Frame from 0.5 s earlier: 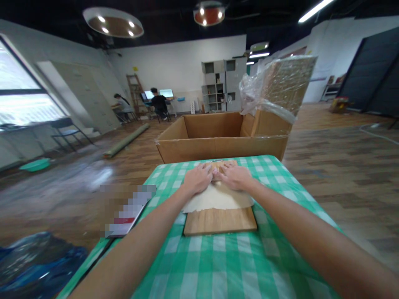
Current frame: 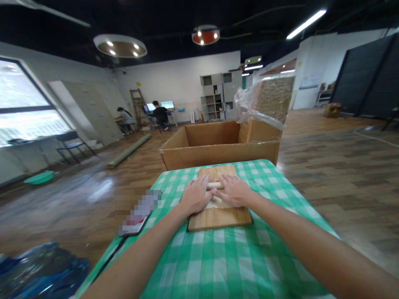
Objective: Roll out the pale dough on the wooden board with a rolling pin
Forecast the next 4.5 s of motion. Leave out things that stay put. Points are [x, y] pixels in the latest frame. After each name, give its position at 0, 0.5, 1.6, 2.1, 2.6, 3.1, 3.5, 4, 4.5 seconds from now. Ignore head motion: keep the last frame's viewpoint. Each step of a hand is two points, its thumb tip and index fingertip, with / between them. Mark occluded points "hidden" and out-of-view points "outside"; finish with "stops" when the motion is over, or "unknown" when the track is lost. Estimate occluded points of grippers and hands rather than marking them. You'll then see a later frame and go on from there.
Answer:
wooden rolling pin: [214, 185] [215, 183] [217, 179] [214, 187] [216, 181] [219, 178] [219, 175] [216, 181] [213, 190]
left hand: [212, 190]/[210, 178] [212, 185]/[210, 180] [213, 175]/[214, 175] [213, 198]/[209, 181] [213, 180]/[213, 177] [215, 170]/[213, 167] [217, 169]/[213, 171] [215, 179]/[213, 177] [210, 202]/[211, 186]
right hand: [212, 192]/[219, 177] [212, 184]/[219, 179] [214, 175]/[217, 174] [213, 198]/[217, 180] [215, 181]/[215, 179] [218, 173]/[216, 170] [220, 172]/[217, 168] [216, 180]/[216, 178] [215, 202]/[218, 185]

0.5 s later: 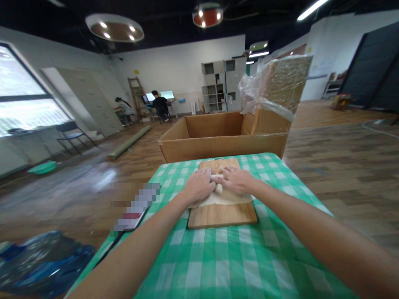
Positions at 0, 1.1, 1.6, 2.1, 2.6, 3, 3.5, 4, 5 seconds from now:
wooden rolling pin: [217, 178] [219, 173] [217, 182] [219, 175] [221, 172] [221, 169] [218, 175] [216, 185] [214, 176]
left hand: [214, 179]/[212, 174] [215, 169]/[216, 168] [215, 194]/[211, 175] [215, 174]/[214, 170] [217, 163]/[215, 161] [220, 163]/[215, 164] [217, 174]/[215, 170] [212, 198]/[213, 181] [211, 173]/[210, 167]
right hand: [215, 179]/[221, 173] [217, 169]/[219, 168] [215, 194]/[220, 175] [217, 175]/[217, 173] [221, 167]/[218, 163] [222, 166]/[219, 161] [219, 175]/[218, 172] [217, 199]/[221, 179] [216, 174]/[218, 167]

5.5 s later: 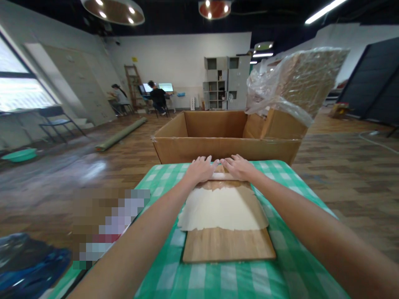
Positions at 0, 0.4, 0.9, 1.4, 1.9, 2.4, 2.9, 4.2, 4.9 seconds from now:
wooden rolling pin: [219, 176] [220, 181] [219, 204] [220, 197] [221, 180] [222, 188] [227, 203] [234, 191] [229, 202]
right hand: [225, 168]/[221, 162] [224, 176]/[221, 170] [224, 224]/[232, 190] [225, 204]/[230, 185] [227, 172]/[224, 168] [225, 185]/[231, 175] [219, 236]/[238, 199] [237, 191]/[243, 174] [240, 217]/[242, 187]

